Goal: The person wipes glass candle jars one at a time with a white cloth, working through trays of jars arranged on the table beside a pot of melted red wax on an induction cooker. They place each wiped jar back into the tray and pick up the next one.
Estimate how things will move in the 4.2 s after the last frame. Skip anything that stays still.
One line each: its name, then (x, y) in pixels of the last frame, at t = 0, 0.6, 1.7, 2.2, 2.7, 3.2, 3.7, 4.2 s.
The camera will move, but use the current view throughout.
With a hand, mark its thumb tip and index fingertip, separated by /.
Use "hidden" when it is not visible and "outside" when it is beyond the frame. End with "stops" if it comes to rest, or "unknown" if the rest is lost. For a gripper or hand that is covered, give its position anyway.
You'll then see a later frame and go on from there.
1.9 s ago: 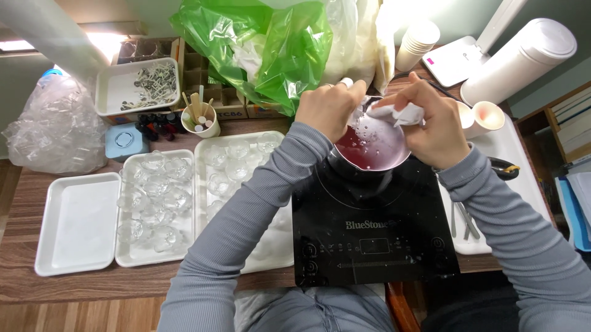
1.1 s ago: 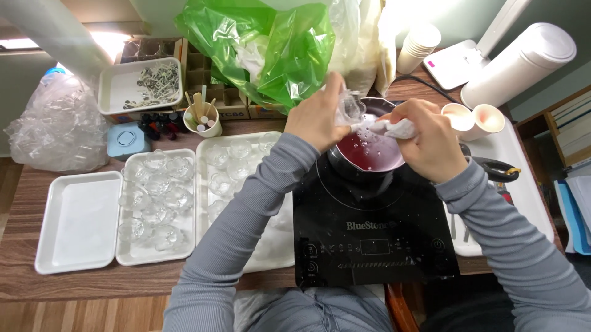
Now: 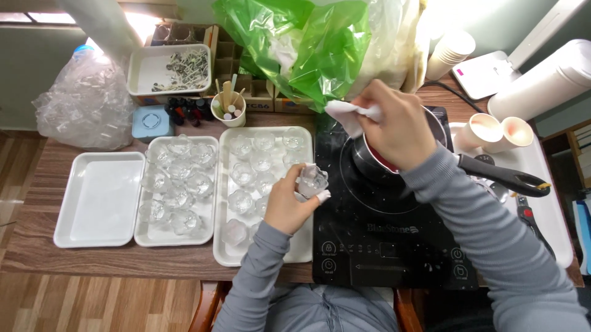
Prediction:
white cloth: (349, 115) hidden (324, 148) (333, 198) (454, 172) (391, 188) (342, 194) (365, 194)
clear glass candle jar: (312, 182) (295, 190) (292, 201) (299, 206) (297, 206) (294, 216) (295, 223) (296, 225)
left hand: (327, 195)/(308, 167) (309, 203)/(288, 173) (298, 217)/(284, 183) (310, 219)/(296, 189) (308, 219)/(291, 191) (301, 230)/(290, 200) (298, 238)/(289, 205) (300, 240)/(293, 206)
right hand: (358, 114)/(365, 103) (344, 100)/(346, 103) (329, 166)/(323, 156) (361, 213)/(332, 200) (471, 187)/(458, 165) (392, 212)/(383, 187) (352, 216)/(341, 193) (373, 216)/(368, 193)

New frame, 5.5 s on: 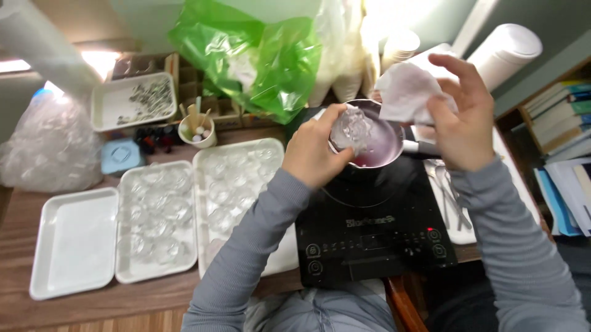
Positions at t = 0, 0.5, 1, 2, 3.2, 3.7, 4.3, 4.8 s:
white cloth: (409, 94) (388, 97) (384, 98) (388, 98) (362, 111) (292, 185) (293, 193) (241, 202)
clear glass candle jar: (351, 130) (348, 111) (339, 116) (348, 101) (319, 133) (261, 239) (268, 252) (261, 251)
left hand: (353, 149)/(346, 107) (352, 128)/(342, 91) (340, 133)/(335, 95) (342, 117)/(344, 80) (329, 148)/(315, 118) (271, 253)/(251, 225) (267, 268)/(258, 239) (211, 235)/(188, 214)
right hand: (433, 104)/(435, 60) (409, 107)/(381, 101) (404, 111)/(374, 106) (388, 107)/(380, 106) (373, 111)/(368, 98) (299, 188)/(294, 169) (300, 193)/(296, 188) (256, 201)/(246, 179)

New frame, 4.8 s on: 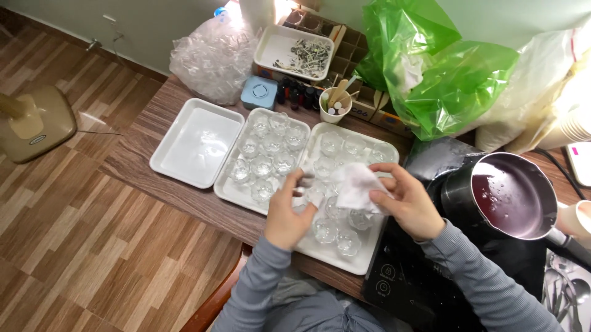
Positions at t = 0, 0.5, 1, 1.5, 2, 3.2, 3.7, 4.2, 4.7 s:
white cloth: (357, 187) (351, 193) (347, 184) (356, 173) (362, 187) (346, 163) (370, 171) (360, 145) (354, 163)
left hand: (319, 200)/(310, 171) (337, 201)/(335, 173) (336, 189)/(333, 168) (356, 180)/(338, 149) (335, 163)/(335, 155) (319, 155)/(322, 145) (350, 175)/(344, 131) (339, 151)/(324, 117) (331, 153)/(318, 122)
right hand: (374, 194)/(371, 170) (363, 194)/(364, 173) (374, 196)/(371, 187) (376, 149)/(376, 143) (370, 155)/(368, 148) (377, 154)/(382, 148) (370, 146)/(366, 139) (377, 164)/(379, 142) (371, 160)/(364, 145)

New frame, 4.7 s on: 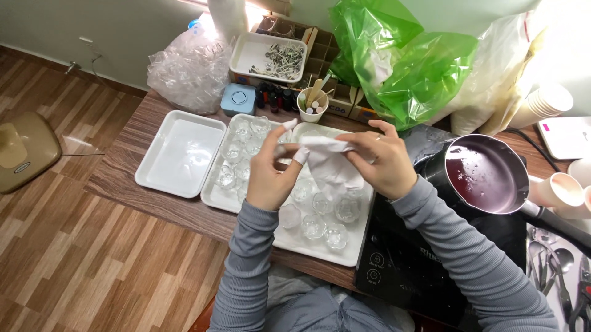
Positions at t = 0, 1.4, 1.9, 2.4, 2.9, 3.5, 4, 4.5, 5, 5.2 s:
white cloth: (330, 160) (328, 164) (329, 165) (339, 154) (316, 134) (303, 122) (298, 113) (317, 118) (407, 133) (434, 170)
clear glass candle jar: (260, 126) (260, 126) (260, 126) (260, 126) (260, 126) (259, 121) (264, 121) (257, 113) (330, 144) (384, 161)
left hand: (306, 152)/(292, 123) (318, 166)/(305, 131) (308, 150)/(305, 150) (291, 147)/(288, 145) (268, 134)/(253, 105) (266, 138)/(258, 114) (268, 139)/(261, 119) (275, 134)/(258, 108) (337, 173)/(335, 136) (383, 186)/(391, 157)
right hand: (346, 155)/(337, 141) (354, 181)/(328, 168) (339, 164)/(342, 161) (343, 157)/(335, 149) (315, 135)/(318, 129) (305, 122)/(302, 112) (299, 112)/(295, 104) (318, 114)/(312, 107) (404, 131)/(398, 113) (442, 160)/(446, 151)

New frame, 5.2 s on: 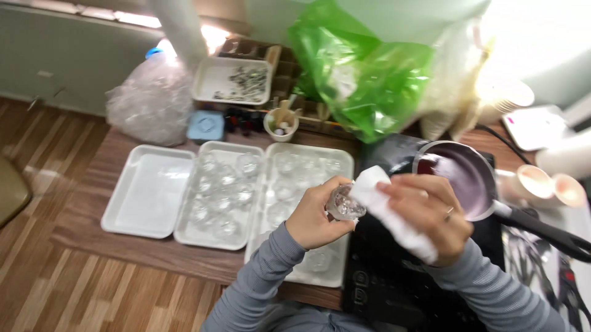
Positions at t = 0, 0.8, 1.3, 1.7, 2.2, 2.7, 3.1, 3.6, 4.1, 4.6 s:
white cloth: (390, 210) (472, 217) (483, 213) (476, 207) (491, 206) (500, 190) (498, 187) (518, 181) (492, 182) (489, 178)
clear glass candle jar: (345, 203) (474, 188) (492, 188) (482, 185) (473, 183) (466, 167) (457, 169) (457, 167) (462, 171) (470, 176)
left hand: (353, 222)/(358, 192) (446, 189)/(449, 177) (461, 182)/(470, 170) (460, 175)/(468, 169) (447, 168)/(462, 164) (434, 158)/(447, 152) (427, 163)/(443, 152) (438, 178)/(449, 151) (457, 192)/(462, 162) (464, 169)/(464, 157)
right hand: (397, 199)/(397, 193) (460, 213)/(459, 193) (468, 212)/(479, 189) (465, 211)/(471, 186) (484, 205)/(478, 190) (506, 189)/(492, 173) (472, 189)/(486, 183) (493, 180)/(496, 169) (477, 180)/(487, 166) (474, 172)/(468, 167)

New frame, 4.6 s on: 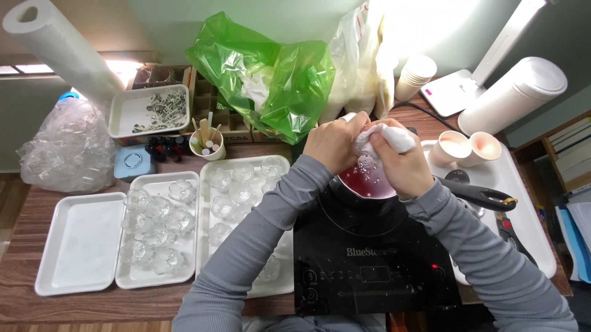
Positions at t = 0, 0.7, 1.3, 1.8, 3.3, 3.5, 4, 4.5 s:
white cloth: (384, 137) (396, 146) (373, 158) (384, 165) (388, 149) (391, 146) (399, 150) (405, 152)
left hand: (364, 134)/(361, 123) (352, 136)/(350, 109) (357, 141)/(359, 123) (356, 140)/(362, 132) (354, 137)/(360, 127) (359, 132)/(359, 127) (366, 126)/(366, 123) (349, 139)/(352, 115)
right hand: (370, 136)/(365, 132) (394, 149)/(389, 135) (366, 152)/(367, 135) (383, 175)/(370, 150) (371, 147)/(370, 141) (378, 146)/(375, 138) (392, 147)/(387, 141) (392, 151)/(392, 138)

